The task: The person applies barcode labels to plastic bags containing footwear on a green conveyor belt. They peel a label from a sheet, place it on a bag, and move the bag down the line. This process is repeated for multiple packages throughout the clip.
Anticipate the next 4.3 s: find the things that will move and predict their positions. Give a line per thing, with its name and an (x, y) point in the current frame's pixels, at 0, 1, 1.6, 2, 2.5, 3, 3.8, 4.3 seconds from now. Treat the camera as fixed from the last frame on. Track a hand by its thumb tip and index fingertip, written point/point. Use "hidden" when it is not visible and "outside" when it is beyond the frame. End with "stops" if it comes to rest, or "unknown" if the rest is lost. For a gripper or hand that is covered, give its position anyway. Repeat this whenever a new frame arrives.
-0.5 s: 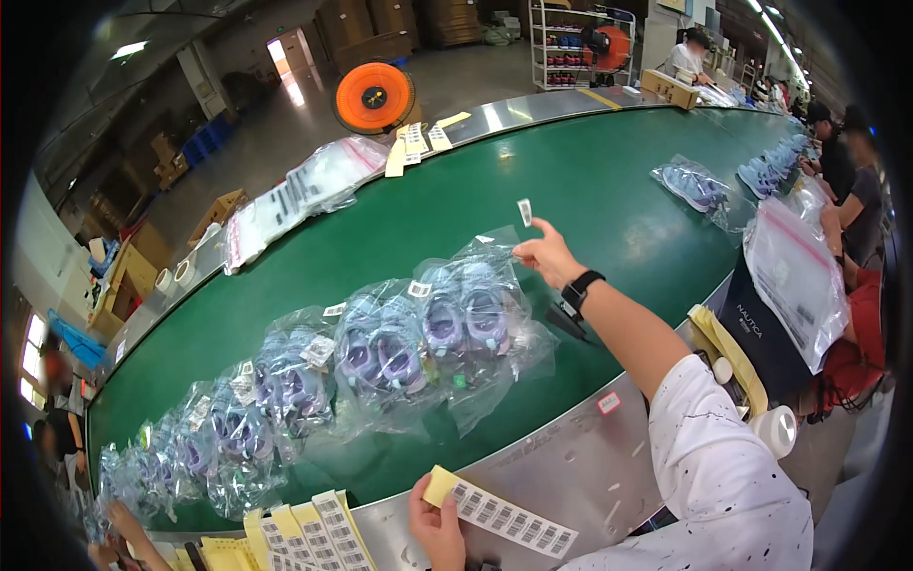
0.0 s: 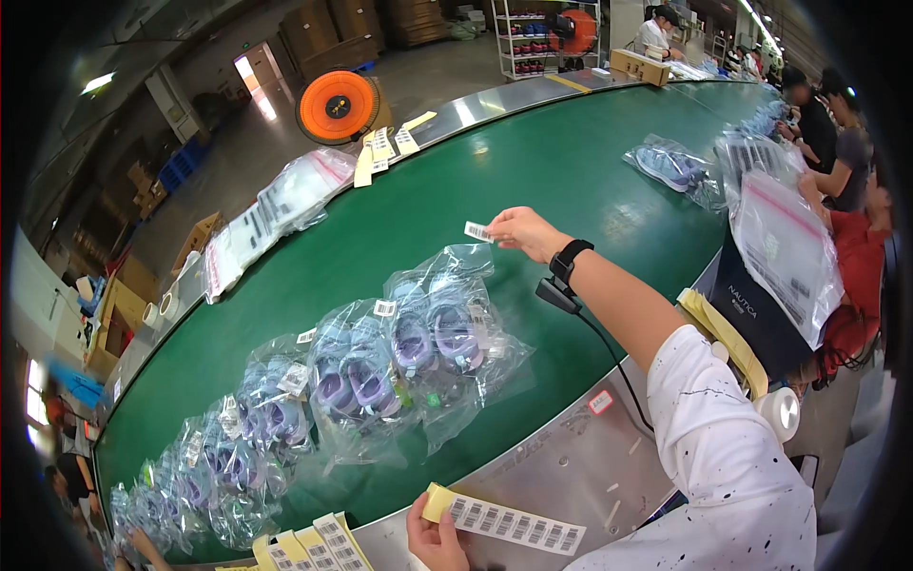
yellow strip of barcode labels: (505, 522) hidden (458, 500) (505, 506) (470, 521) (489, 515) (506, 509) (505, 505)
white barcode label: (478, 231) (433, 278) stops
bagged pair of blue shoes: (673, 168) (673, 168) (663, 175) (483, 315) stops
white barcode label: hidden hidden hidden hidden hidden (449, 496) (484, 243) (481, 253)
left hand: (449, 513)/(425, 494) (454, 515)/(437, 499) (461, 519)/(444, 503) (453, 511)/(416, 490) (427, 513)/(412, 495) (463, 503)/(431, 476) (490, 504)/(460, 486) (487, 505)/(451, 488)
right hand: (487, 228)/(493, 230) (615, 190)/(616, 186) (637, 201)/(639, 202) (475, 397)/(458, 373) (451, 490)/(440, 480) (475, 483)/(478, 479) (494, 238)/(493, 241) (498, 243)/(493, 220)

